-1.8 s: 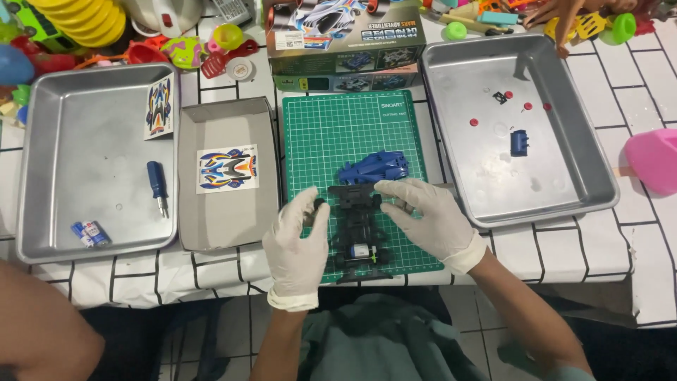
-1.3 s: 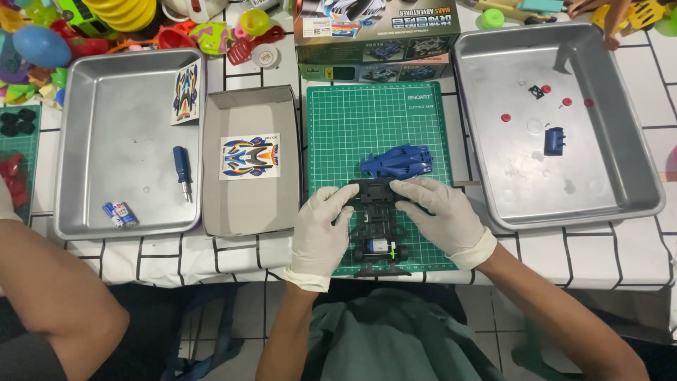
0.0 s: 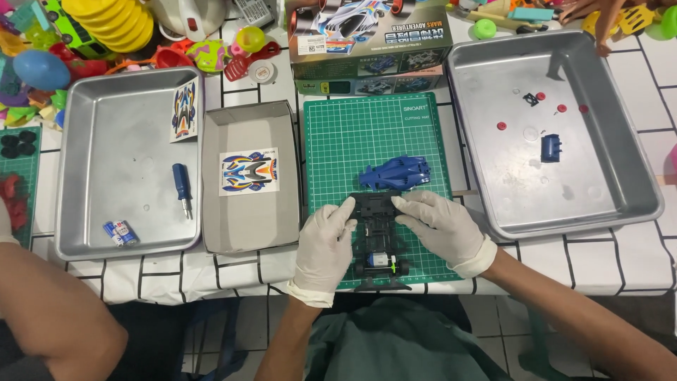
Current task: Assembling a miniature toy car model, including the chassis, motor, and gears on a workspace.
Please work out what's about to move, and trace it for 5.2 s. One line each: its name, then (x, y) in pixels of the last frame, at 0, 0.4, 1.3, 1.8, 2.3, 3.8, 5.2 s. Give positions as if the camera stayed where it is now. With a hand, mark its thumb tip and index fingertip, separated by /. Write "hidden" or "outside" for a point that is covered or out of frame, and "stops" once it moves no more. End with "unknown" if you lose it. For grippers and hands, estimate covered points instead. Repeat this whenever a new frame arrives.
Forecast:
black toy car chassis: (378, 240) (378, 241) (376, 239) (387, 231) (385, 227) (374, 217) (403, 268)
blue car body shell: (396, 174) (396, 174) (396, 174) (388, 164) (413, 153) (374, 212) (404, 276)
black toy wheel: hidden hidden (355, 210) (353, 225) hidden hidden hidden
left hand: (349, 224)/(354, 201) (352, 223)/(357, 201) (379, 287)/(356, 245) (424, 288)/(400, 244) (414, 253)/(352, 199) (345, 223)/(324, 210) (417, 275)/(407, 254)
right hand: (400, 215)/(395, 203) (399, 218)/(394, 208) (437, 180)/(435, 144) (418, 187)/(422, 147) (426, 181)/(422, 141) (427, 227)/(441, 172) (414, 277)/(399, 258)

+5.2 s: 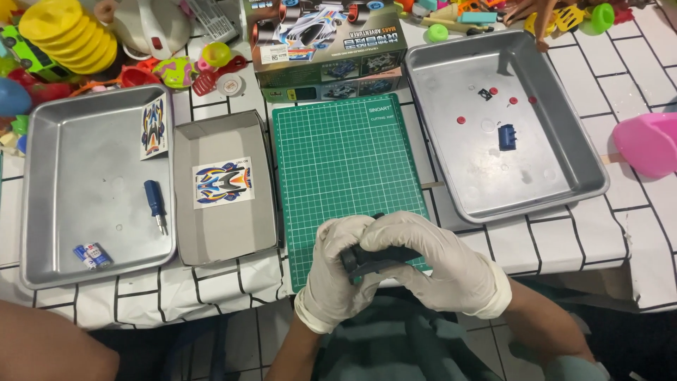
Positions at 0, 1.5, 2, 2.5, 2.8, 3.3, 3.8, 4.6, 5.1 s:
black toy car chassis: (376, 255) (355, 214) (367, 209) (364, 210) (362, 214) (371, 232) (343, 221) (351, 223) (349, 220)
blue car body shell: (379, 265) (355, 227) (366, 224) (356, 226) (355, 228) (368, 246) (343, 219) (350, 214) (349, 211)
small black body clip: (484, 94) (448, 140) (419, 167) (388, 194) (370, 211) hidden hidden hidden hidden
blue rear spoiler: (507, 137) (507, 137) (507, 137) (507, 137) (507, 137) (507, 137) (460, 157) (383, 191) (360, 187)
left hand: (387, 257)/(377, 239) (358, 224)/(339, 210) (371, 227)/(346, 211) (372, 230)/(348, 208) (372, 232)/(344, 207) (381, 254)/(356, 220) (357, 224)/(319, 184) (368, 225)/(330, 194) (370, 222)/(336, 199)
right hand: (388, 263)/(370, 244) (456, 137)/(446, 127) (383, 218)/(387, 212) (381, 214)/(378, 209) (387, 214)/(380, 204) (380, 253)/(382, 180) (457, 142)/(457, 122) (388, 194)/(371, 173) (364, 191)/(361, 180)

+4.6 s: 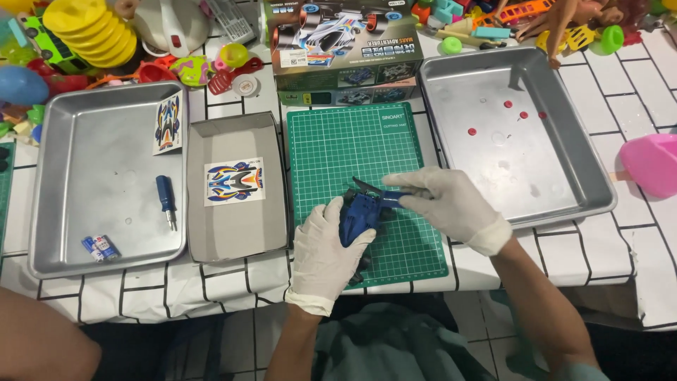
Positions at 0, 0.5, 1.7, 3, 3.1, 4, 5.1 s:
black toy car chassis: (360, 228) (358, 224) (363, 223) (372, 220) (376, 224) (374, 239) (364, 213)
blue car body shell: (359, 219) (358, 216) (362, 213) (370, 238) (379, 239) (384, 249) (364, 213)
blue rear spoiler: (394, 198) (366, 192) (367, 190) (396, 228) (396, 238) (403, 253) (377, 186)
left hand: (376, 231)/(340, 198) (379, 228)/(345, 203) (377, 228)/(344, 200) (395, 241)/(357, 211) (384, 241)/(361, 208) (378, 249)/(369, 221) (389, 237)/(345, 198)
right hand: (398, 201)/(382, 179) (373, 197)/(371, 186) (374, 192)/(377, 192) (393, 237)/(376, 204) (398, 242)/(372, 198) (387, 289)/(370, 193) (579, 86)/(579, 76)

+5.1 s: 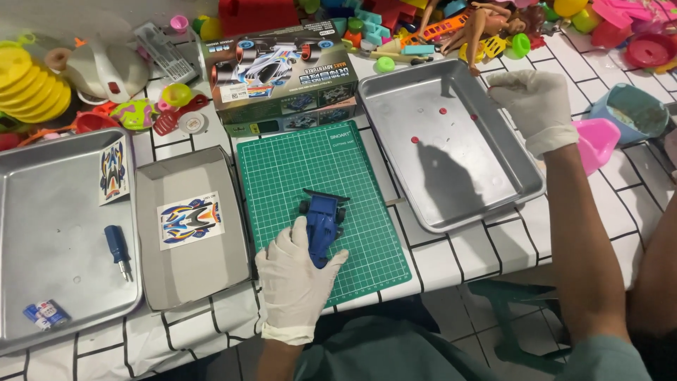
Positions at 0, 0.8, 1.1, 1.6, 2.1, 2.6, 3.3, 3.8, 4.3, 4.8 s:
black toy car chassis: (320, 233) (324, 251) (321, 253) (322, 252) (324, 248) (323, 239) (324, 240) (325, 240) (323, 241) (332, 237)
blue car body shell: (320, 233) (322, 250) (320, 252) (320, 252) (322, 248) (321, 240) (323, 241) (323, 240) (321, 241) (334, 233)
blue rear spoiler: (323, 206) (345, 242) (344, 244) (344, 244) (345, 237) (343, 227) stops
red guide roller: hidden (365, 221) (356, 218) (353, 219) (350, 212) (344, 201) stops
red guide roller: (415, 140) (415, 140) (415, 140) (415, 140) (412, 137) (393, 186) (370, 242) stops
left hand: (347, 252)/(300, 221) (326, 277)/(322, 228) (326, 278)/(323, 231) (328, 276)/(321, 229) (332, 271)/(320, 225) (331, 263)/(315, 218) (335, 261)/(316, 217) (335, 262)/(316, 218) (334, 263)/(316, 219) (365, 265)/(325, 223)
right hand: (491, 91)/(489, 82) (364, 228)/(360, 215) (357, 226)/(350, 213) (361, 225)/(352, 214) (419, 145)/(415, 137) (392, 190)/(387, 184) (373, 244)/(363, 236) (376, 247)/(369, 237) (369, 254)/(378, 249) (452, 136)/(448, 130)

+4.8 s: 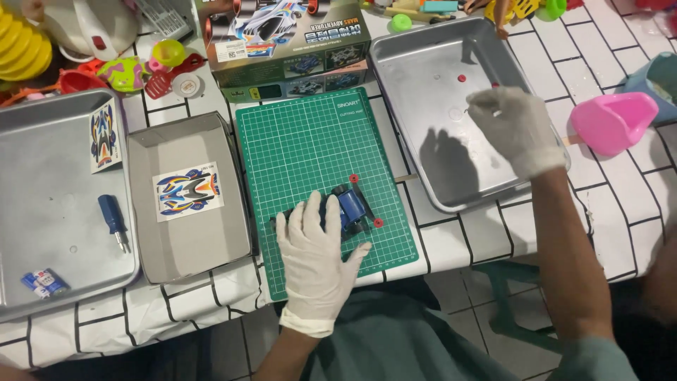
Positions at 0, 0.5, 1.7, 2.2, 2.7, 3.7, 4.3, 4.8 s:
black toy car chassis: (336, 214) (330, 209) (330, 231) (331, 226) (330, 226) (333, 225) (340, 224) (338, 234)
blue car body shell: (338, 211) (327, 204) (331, 230) (331, 222) (329, 222) (333, 215) (340, 225) (344, 232)
blue rear spoiler: (351, 205) (355, 204) (333, 259) (337, 253) (333, 247) hidden hidden hidden
red guide roller: (353, 179) (368, 181) (360, 274) (362, 272) (363, 270) (357, 275) hidden hidden
red guide roller: (461, 78) hidden (376, 194) (352, 184) (347, 182) (357, 183) (377, 239) (367, 261)
red guide roller: (495, 85) (495, 85) (495, 85) (495, 85) (495, 85) hidden hidden (454, 122)
left hand: (371, 244)/(330, 199) (348, 231)/(343, 189) (336, 273)/(348, 246) (338, 247)/(317, 191) (341, 247)/(320, 194) (356, 228)/(323, 215) (330, 247)/(342, 209) (318, 254)/(341, 219)
right hand: (472, 108)/(468, 101) (478, 71)/(467, 75) (377, 200)/(369, 188) (354, 188)/(345, 178) (348, 186)/(340, 177) (508, 84)/(508, 86) (509, 64)/(510, 72) (453, 129)/(452, 110)

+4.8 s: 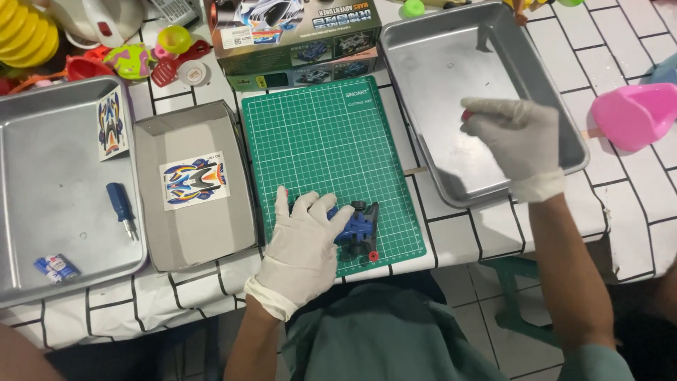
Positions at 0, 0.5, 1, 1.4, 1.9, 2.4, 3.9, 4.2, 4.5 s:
black toy car chassis: (344, 229) (336, 229) (336, 228) (338, 221) (346, 205) (337, 207) (334, 211) stops
blue car body shell: (350, 226) (347, 226) (347, 226) (348, 220) (357, 203) (350, 206) stops
red guide roller: (373, 256) (368, 256) (369, 255) (371, 248) (385, 226) (374, 233) (370, 234) stops
red guide roller: (467, 114) (373, 202) (369, 202) (370, 196) (375, 177) (367, 181) (362, 186) stops
left hand: (324, 248)/(347, 213) (332, 242)/(346, 213) (332, 242)/(345, 213) (330, 239)/(343, 207) (345, 220)/(349, 188) (336, 224)/(345, 191) stops
right hand: (465, 121)/(465, 101) (375, 207)/(372, 196) (371, 207)/(366, 196) (478, 153)/(475, 154) (532, 81)/(518, 83) (430, 120)/(426, 111) (368, 181)/(362, 176) (371, 181)/(363, 176) (369, 185)/(362, 182)

